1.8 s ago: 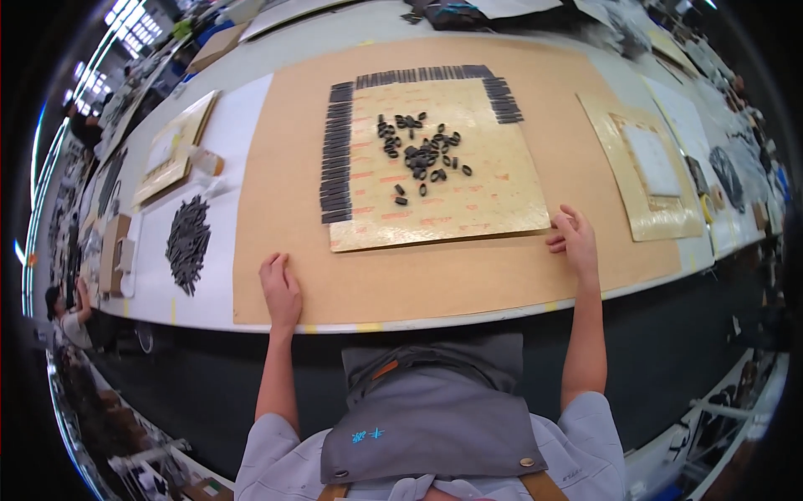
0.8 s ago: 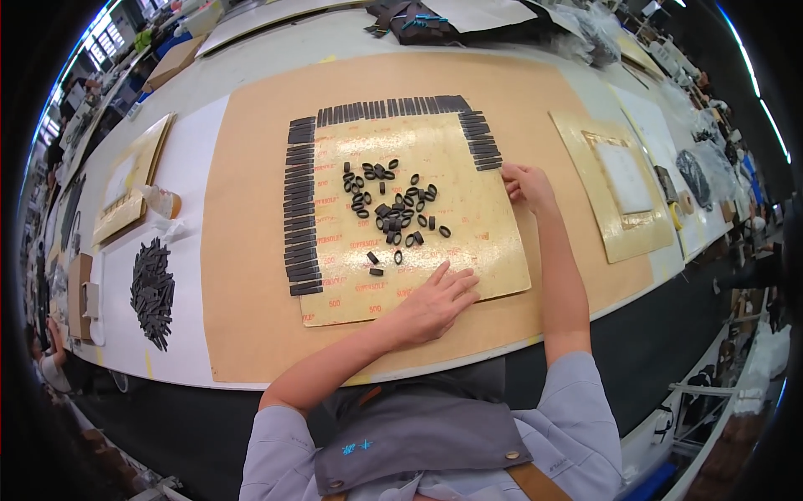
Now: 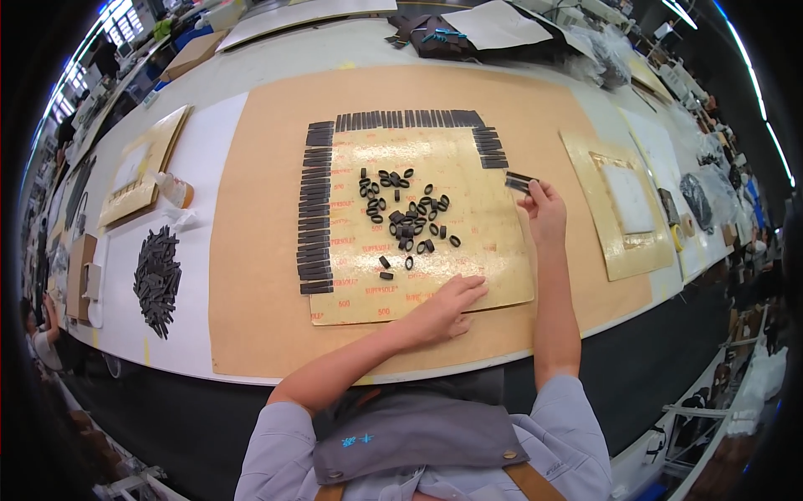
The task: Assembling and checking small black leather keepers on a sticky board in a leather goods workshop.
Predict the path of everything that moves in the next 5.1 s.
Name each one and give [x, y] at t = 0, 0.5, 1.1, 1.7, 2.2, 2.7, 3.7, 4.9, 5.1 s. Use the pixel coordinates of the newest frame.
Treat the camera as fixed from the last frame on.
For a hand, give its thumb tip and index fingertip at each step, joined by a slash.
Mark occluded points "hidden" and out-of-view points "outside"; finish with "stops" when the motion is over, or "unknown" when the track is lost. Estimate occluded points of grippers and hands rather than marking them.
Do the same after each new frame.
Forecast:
small bunch of black leather strips: [519, 183] [433, 250] [444, 257] [420, 277] [393, 324] [396, 325] [392, 342] [405, 344] [392, 342]
left hand: [473, 313]/[485, 290] [439, 235]/[455, 237] [454, 246]/[465, 252] [432, 264]/[443, 261] [404, 305]/[421, 310] [403, 307]/[420, 311] [405, 333]/[416, 336] [416, 331]/[430, 318] [403, 327]/[419, 320]
right hand: [533, 182]/[530, 183] [500, 184]/[502, 187] [517, 155]/[514, 160] [452, 278]/[453, 266] [508, 240]/[515, 229] [418, 323]/[419, 299] [512, 187]/[513, 188] [417, 343]/[421, 342] [432, 332]/[432, 329]

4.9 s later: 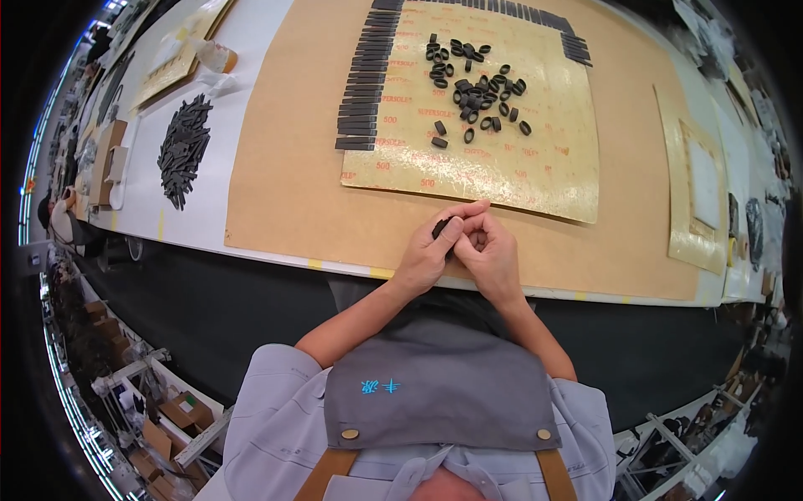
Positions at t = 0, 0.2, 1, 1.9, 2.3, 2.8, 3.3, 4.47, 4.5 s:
small bunch of black leather strips: [442, 230] [428, 225] [421, 229] [432, 232] [434, 229] stops
black leather keeper strip: hidden [473, 225] [461, 228] [463, 249] [471, 244] [465, 245] [464, 242] [470, 243] [472, 243]
left hand: [459, 217]/[478, 207] [444, 209]/[464, 208] [447, 224]/[451, 230] [459, 246]/[454, 251] stops
right hand: [455, 233]/[460, 234] [475, 225]/[476, 222] [473, 228]/[474, 226] [470, 246]/[467, 245] [480, 245]/[473, 237] [475, 245]/[475, 243] [470, 240]/[475, 238] [479, 231]/[475, 234] [483, 230]/[478, 234]

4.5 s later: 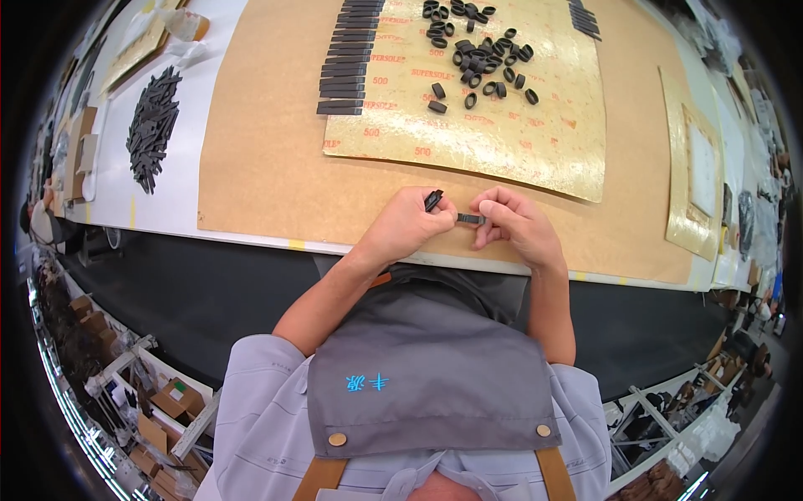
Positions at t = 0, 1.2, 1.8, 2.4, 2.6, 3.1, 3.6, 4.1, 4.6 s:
small bunch of black leather strips: [433, 200] [435, 202] [434, 201] [436, 203] [434, 207] [420, 205] [429, 214] [406, 185] [434, 192]
black leather keeper strip: [469, 219] [464, 219] [460, 219] [458, 225] [454, 227] [457, 216] [455, 224] hidden hidden
left hand: [454, 216]/[450, 221] [453, 219]/[447, 224] [453, 219]/[447, 224] [451, 219]/[446, 224] [450, 224]/[445, 227] [447, 222]/[448, 210] [457, 231]/[459, 224] [420, 166]/[450, 150] [444, 177]/[459, 177]
right hand: [482, 206]/[475, 209] [476, 219]/[474, 216] [470, 217]/[472, 214] [463, 219]/[465, 216] [460, 227]/[463, 242] [467, 214]/[460, 234] [461, 225]/[463, 246] [440, 184]/[442, 183] [486, 175]/[488, 176]

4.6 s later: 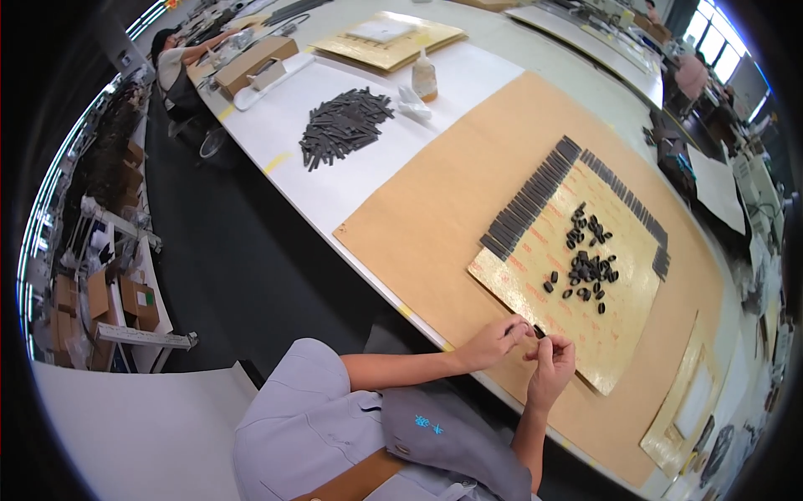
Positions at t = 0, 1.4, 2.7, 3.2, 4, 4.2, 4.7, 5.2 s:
small bunch of black leather strips: [509, 329] [499, 327] [501, 329] [500, 330] [500, 333] [501, 330] [493, 334] [501, 314]
black leather keeper strip: [540, 333] [513, 347] [513, 347] [512, 348] [513, 352] [514, 351] hidden hidden
left hand: [524, 323]/[530, 329] [512, 345]/[505, 349] [509, 343]/[499, 345] [509, 344]/[501, 346] [506, 346]/[499, 347] [508, 344]/[501, 346] [503, 352]/[500, 350] [519, 297]/[529, 310]
right hand: [548, 335]/[549, 336] [522, 348]/[519, 349] [522, 348]/[523, 347] [521, 348]/[523, 348] [523, 349]/[520, 350] [526, 351]/[517, 356] [504, 357]/[496, 368] [551, 320]/[553, 325]

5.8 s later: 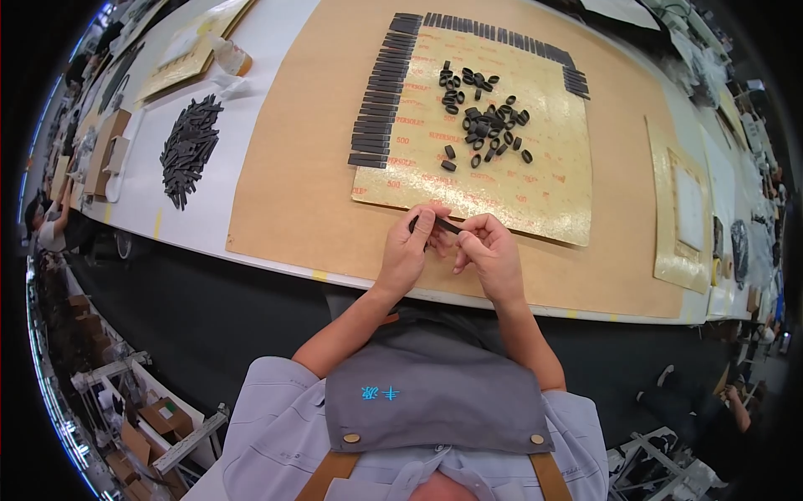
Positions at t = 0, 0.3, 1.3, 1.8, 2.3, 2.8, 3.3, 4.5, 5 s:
small bunch of black leather strips: [415, 227] [417, 234] [420, 242] [425, 242] [430, 243] [430, 242] [430, 243] [417, 246] [415, 225]
black leather keeper strip: [448, 227] [451, 229] [453, 254] [461, 255] [456, 259] [453, 257] [453, 257] [453, 250] hidden
left hand: [426, 209]/[446, 211] [430, 215]/[453, 227] [447, 254]/[443, 255] [448, 254]/[442, 257] [449, 256]/[443, 261] [449, 255]/[443, 260] [449, 256]/[443, 261] [446, 257]/[445, 251] [430, 216]/[453, 216]
right hand: [461, 231]/[462, 232] [467, 229]/[465, 230] [461, 250]/[461, 249] [470, 258]/[465, 249] [465, 256]/[464, 254] [460, 254]/[463, 252] [459, 255]/[462, 252] [463, 248]/[456, 270] [489, 182]/[487, 192]

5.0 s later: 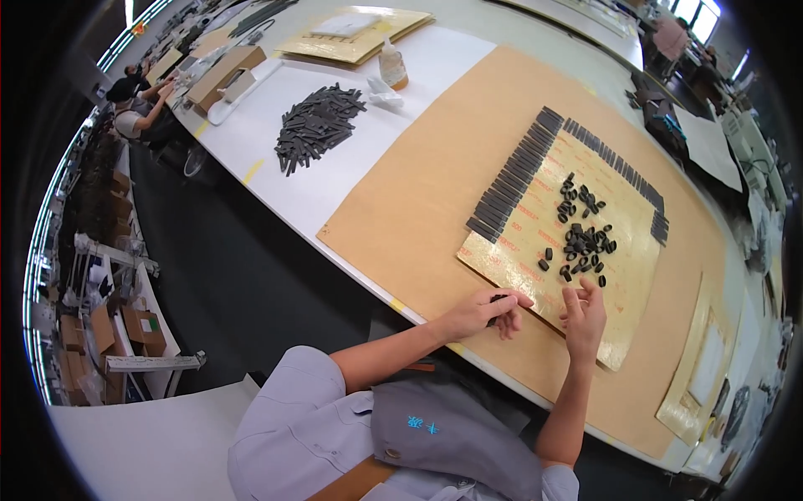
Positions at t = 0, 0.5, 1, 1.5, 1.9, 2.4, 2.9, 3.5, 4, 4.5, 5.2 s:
small bunch of black leather strips: [497, 302] [501, 305] [508, 311] [509, 326] [500, 315] [500, 321] [502, 320] [504, 322] [503, 323] [501, 324] [495, 324]
black leather keeper strip: hidden [541, 316] [537, 320] [534, 329] [524, 330] [519, 338] stops
left hand: [514, 300]/[528, 307] [516, 300]/[532, 302] [526, 311]/[529, 325] [529, 328]/[528, 329] [522, 324]/[519, 329] [517, 337]/[512, 340] [516, 334]/[510, 337] [515, 336]/[507, 338] [515, 336]/[507, 339] [513, 336]/[507, 339] [510, 340]/[513, 332]
right hand: [568, 292]/[562, 300] [545, 316]/[542, 320] [541, 327]/[542, 324] [535, 330]/[536, 328] [529, 330]/[529, 330] [524, 339]/[525, 337] [535, 344]/[533, 337] [528, 338]/[530, 337] [527, 339]/[529, 337] [521, 339]/[519, 343] [529, 338]/[516, 350]

